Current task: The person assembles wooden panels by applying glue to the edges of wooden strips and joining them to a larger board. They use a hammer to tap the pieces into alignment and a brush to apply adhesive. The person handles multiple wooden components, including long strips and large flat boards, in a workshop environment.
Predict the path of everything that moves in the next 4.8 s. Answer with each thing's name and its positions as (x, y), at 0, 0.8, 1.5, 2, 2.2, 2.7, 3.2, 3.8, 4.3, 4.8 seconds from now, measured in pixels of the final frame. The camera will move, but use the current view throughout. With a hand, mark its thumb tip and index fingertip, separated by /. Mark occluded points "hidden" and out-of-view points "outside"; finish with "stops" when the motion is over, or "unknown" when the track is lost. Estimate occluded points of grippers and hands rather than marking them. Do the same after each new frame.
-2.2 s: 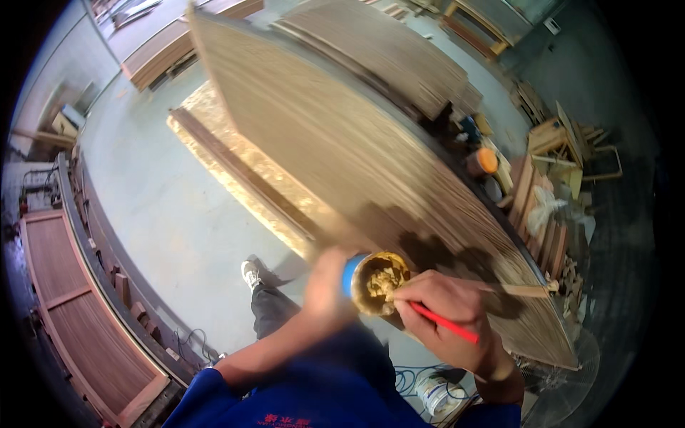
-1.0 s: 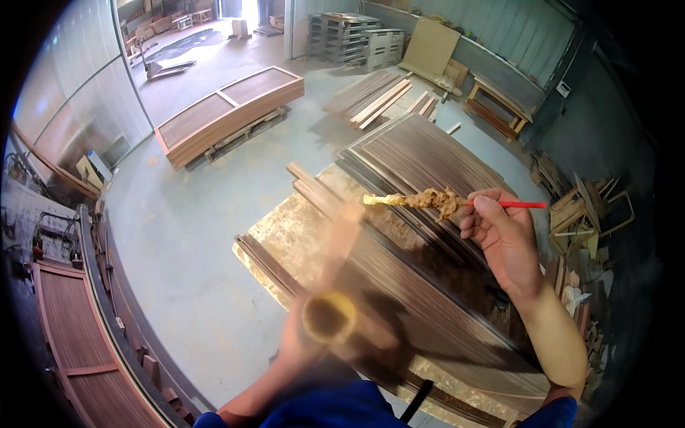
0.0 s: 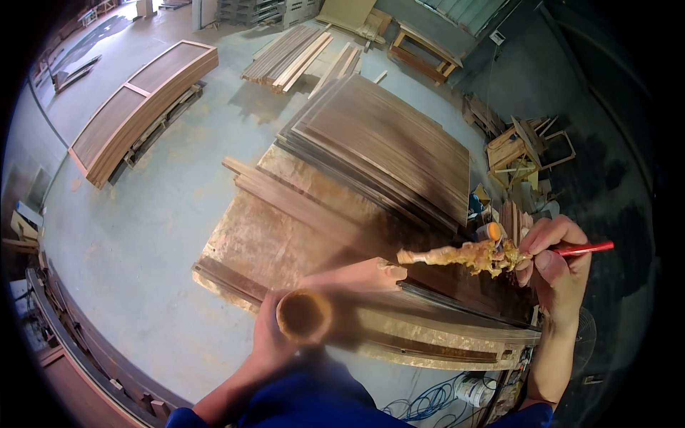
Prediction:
blue glue cup: (303, 317) (299, 290) (278, 265) (277, 270) (280, 277) (281, 280) (282, 278) (266, 266) (277, 270) (286, 311)
red-handled glue brush: (508, 255) (426, 327) (437, 368) (444, 354) (426, 372) (423, 365) (399, 372) (491, 309) (483, 255) (396, 376)
left hand: (318, 329)/(292, 295) (307, 303)/(282, 260) (285, 292)/(283, 244) (284, 293)/(284, 252) (286, 299)/(288, 258) (285, 302)/(286, 258) (287, 297)/(286, 258) (275, 291)/(272, 252) (293, 293)/(280, 251) (283, 331)/(279, 285)
right hand: (536, 255)/(535, 250) (448, 325)/(444, 323) (466, 383)/(463, 390) (476, 370)/(465, 377) (444, 400)/(445, 397) (450, 388)/(446, 391) (405, 393)/(420, 395) (511, 311)/(517, 309) (502, 248)/(510, 240) (392, 390)/(417, 382)

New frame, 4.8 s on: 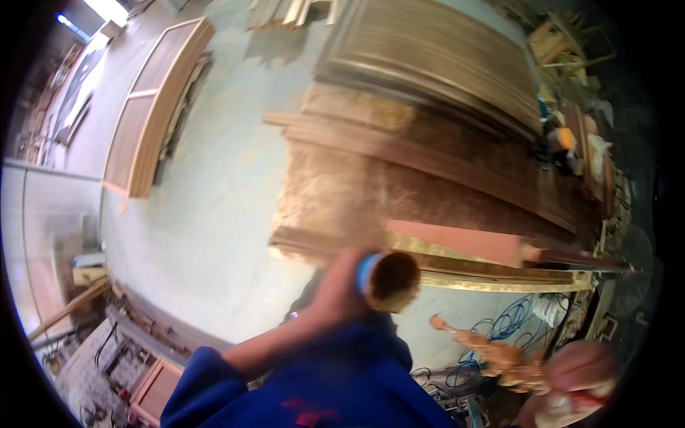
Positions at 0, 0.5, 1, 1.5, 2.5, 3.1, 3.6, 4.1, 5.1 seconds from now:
blue glue cup: (389, 279) (319, 291) (277, 295) (238, 299) (230, 297) (233, 299) (233, 297) (269, 306) (484, 318)
red-handled glue brush: (530, 374) (387, 298) (348, 313) (291, 251) (268, 278) (273, 281) (270, 274) (307, 342) (523, 344)
left hand: (389, 300)/(375, 252) (336, 301)/(308, 270) (293, 305)/(267, 286) (248, 307)/(233, 292) (239, 307)/(226, 288) (241, 307)/(229, 290) (242, 305)/(229, 287) (277, 312)/(265, 292) (488, 326)/(482, 308)
right hand: (525, 392)/(546, 379) (391, 298)/(394, 297) (363, 309)/(363, 310) (293, 247)/(298, 250) (270, 286)/(265, 282) (276, 292)/(273, 288) (269, 281)/(267, 278) (310, 347)/(310, 345) (534, 345)/(530, 347)

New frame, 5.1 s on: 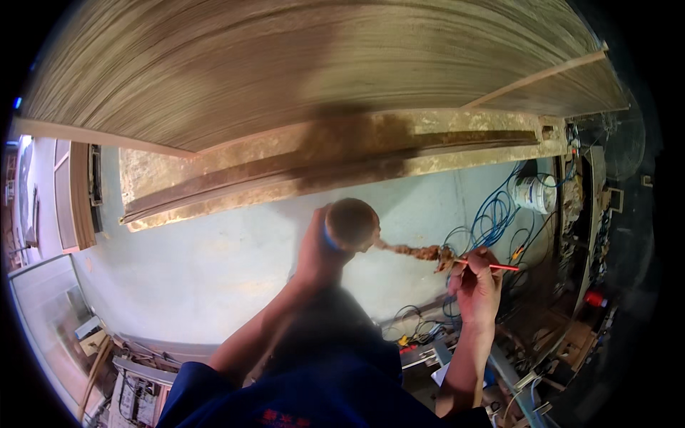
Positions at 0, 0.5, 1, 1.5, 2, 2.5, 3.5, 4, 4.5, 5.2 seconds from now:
blue glue cup: (350, 226) (312, 222) (342, 272) (362, 268) (344, 254) (383, 235) (592, 185) (574, 122) stops
red-handled glue brush: (449, 258) (414, 157) (390, 147) (405, 200) (397, 188) (478, 215) (592, 196) (563, 126) (572, 124) (587, 121)
long grooved wooden strip: (337, 158) (337, 158) (337, 158) (337, 158) (337, 158) (337, 158) (337, 158) (354, 178) (422, 184) (509, 124)
left hand: (364, 239)/(339, 210) (336, 237)/(308, 224) (362, 274)/(334, 269) (377, 268)/(347, 264) (363, 263)/(335, 252) (388, 250)/(355, 230) (530, 180)/(532, 160) (497, 152)/(496, 147) (553, 154)/(553, 151) (606, 147)/(595, 134)
right hand: (476, 255)/(470, 262) (415, 147)/(418, 155) (388, 149)/(389, 148) (410, 203)/(404, 198) (407, 198)/(401, 192) (480, 214)/(478, 212) (575, 193)/(579, 189) (558, 130)/(561, 131) (562, 146)/(557, 153) (643, 133)/(641, 129)

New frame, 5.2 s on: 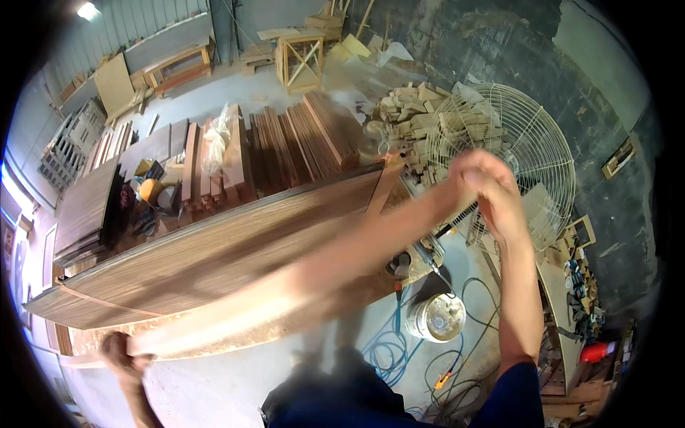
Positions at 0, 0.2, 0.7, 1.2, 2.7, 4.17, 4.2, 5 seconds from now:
long grooved wooden strip: (284, 291) (214, 197) (196, 184) (194, 201) (214, 250) (150, 205) (154, 203) (120, 207)
wooden-handled mallet: hidden (409, 227) (409, 227) hidden (410, 216) (52, 276) (32, 270) (39, 272)
left hand: (146, 354)/(128, 342) (46, 292)/(45, 284) (48, 229)/(55, 242) (59, 253)/(58, 250) (72, 252)/(78, 248) (68, 291)/(64, 271) (68, 291)/(63, 271) (49, 286)/(40, 270)
right hand: (469, 175)/(457, 172) (436, 114)/(421, 108) (403, 121)/(387, 124) (388, 128)/(376, 125) (398, 215)/(399, 208) (66, 311)/(74, 298) (50, 298)/(57, 283) (53, 280)/(61, 261)

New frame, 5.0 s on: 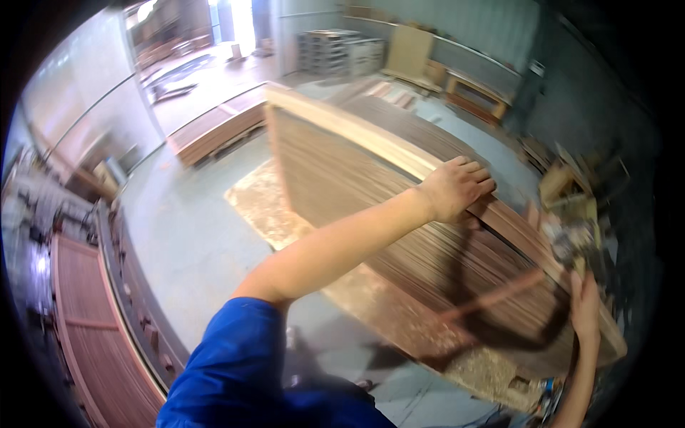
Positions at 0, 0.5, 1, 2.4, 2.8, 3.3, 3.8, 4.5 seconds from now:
long grooved wooden strip: (471, 198) (351, 130) (344, 128) (506, 225) (520, 243) (545, 260) (591, 310) (580, 304)
wooden-handled mallet: (575, 251) (458, 153) (302, 66) (639, 245) (619, 233) (580, 269) hidden (608, 357)
left hand: (475, 215)/(486, 191) (264, 97)/(275, 104) (267, 108)/(286, 108) (512, 190)/(498, 182) (518, 208)/(502, 198) (506, 201)/(491, 188) (601, 291)/(593, 274) (598, 280)/(590, 265)
right hand: (574, 274)/(576, 267) (454, 165)/(468, 175) (295, 75)/(312, 84) (626, 259)/(613, 279) (611, 241)/(607, 247) (583, 301)/(586, 296) unknown

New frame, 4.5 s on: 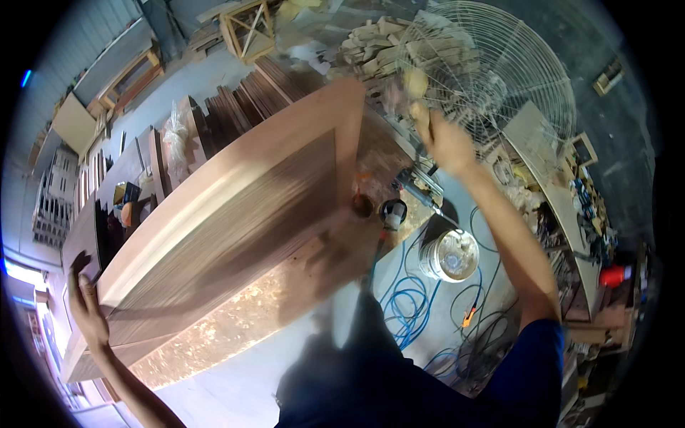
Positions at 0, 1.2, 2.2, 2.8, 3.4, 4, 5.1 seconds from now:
long grooved wooden strip: (187, 203) (87, 305) (157, 288) (182, 356) outside outside outside
large framed wooden panel: (225, 246) (131, 335) (181, 311) (165, 329) (150, 418) outside hidden
left hand: (81, 276)/(82, 259) (215, 388)/(208, 384) (189, 335)/(194, 330) (180, 335)/(192, 327) (140, 348)/(151, 335) unknown
right hand: (417, 127)/(431, 126) (182, 164)/(196, 152) unknown

